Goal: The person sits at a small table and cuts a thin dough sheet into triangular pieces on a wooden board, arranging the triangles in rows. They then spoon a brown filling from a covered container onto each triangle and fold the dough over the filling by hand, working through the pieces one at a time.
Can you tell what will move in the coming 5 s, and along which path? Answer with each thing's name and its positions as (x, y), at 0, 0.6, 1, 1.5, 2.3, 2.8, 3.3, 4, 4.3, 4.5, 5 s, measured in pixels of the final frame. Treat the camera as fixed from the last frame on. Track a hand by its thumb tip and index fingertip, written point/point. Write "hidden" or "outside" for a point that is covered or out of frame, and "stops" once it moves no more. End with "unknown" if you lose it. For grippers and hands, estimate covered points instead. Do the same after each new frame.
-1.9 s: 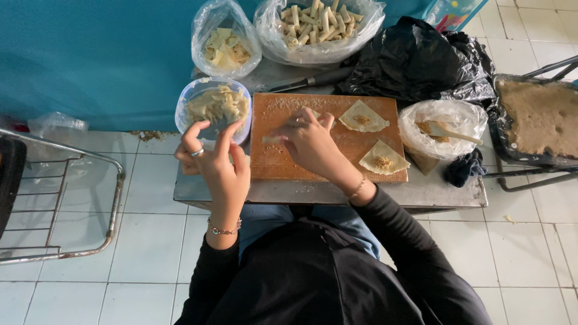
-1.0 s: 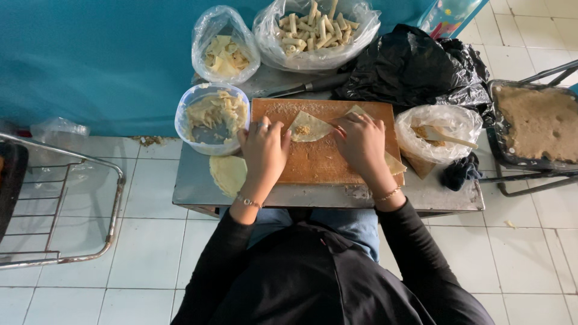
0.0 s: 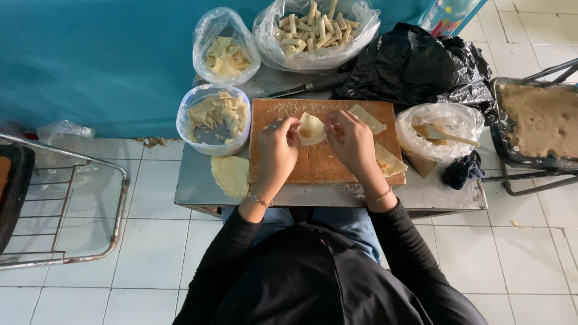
dough wrapper with brown filling: (311, 130) (314, 154) (309, 151) (316, 156) (316, 155) (316, 157) (314, 153) (314, 150) stops
left hand: (297, 130)/(299, 124) (306, 159)/(306, 145) (304, 159)/(303, 145) (306, 160)/(306, 144) (316, 170)/(322, 152) (309, 171)/(313, 162) (316, 173)/(311, 161) (312, 159)/(303, 157) (308, 159)/(306, 155) (304, 162)/(308, 159) (304, 165)/(306, 159)
right hand: (326, 126)/(326, 120) (323, 160)/(326, 140) (311, 158)/(308, 132) (325, 157)/(327, 132) (328, 166)/(325, 138) (320, 178)/(327, 137) (322, 164)/(322, 145) (322, 164)/(321, 159) stops

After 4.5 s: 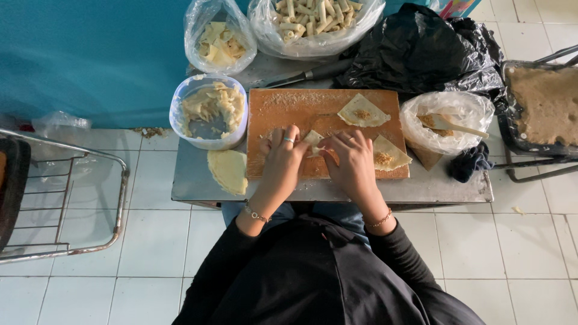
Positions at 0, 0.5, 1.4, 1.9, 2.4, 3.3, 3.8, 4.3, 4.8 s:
left hand: (305, 154)/(308, 150) (305, 156)/(307, 150) (312, 149)/(305, 148) (308, 148)/(305, 143) (308, 152)/(309, 147) (304, 168)/(306, 147) (308, 157)/(306, 128) (306, 158)/(306, 128) (304, 153)/(305, 125)
right hand: (323, 154)/(321, 146) (322, 154)/(320, 149) (320, 154)/(317, 147) (316, 154)/(315, 149) (324, 152)/(317, 142) (320, 149)/(314, 141) (328, 159)/(314, 136) (328, 146)/(315, 127) (323, 145)/(312, 125)

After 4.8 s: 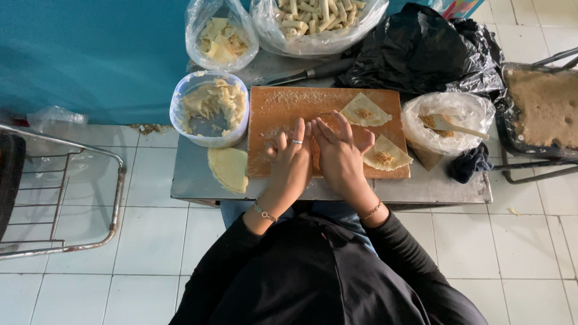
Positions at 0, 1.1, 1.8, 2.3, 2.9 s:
left hand: (303, 152)/(305, 123) (299, 149)/(303, 132) (289, 148)/(288, 138) (307, 148)/(307, 139) (367, 160)/(360, 150)
right hand: (323, 144)/(313, 123) (317, 132)/(312, 120) (339, 147)/(333, 144) (365, 132)/(364, 107) (404, 157)/(410, 151)

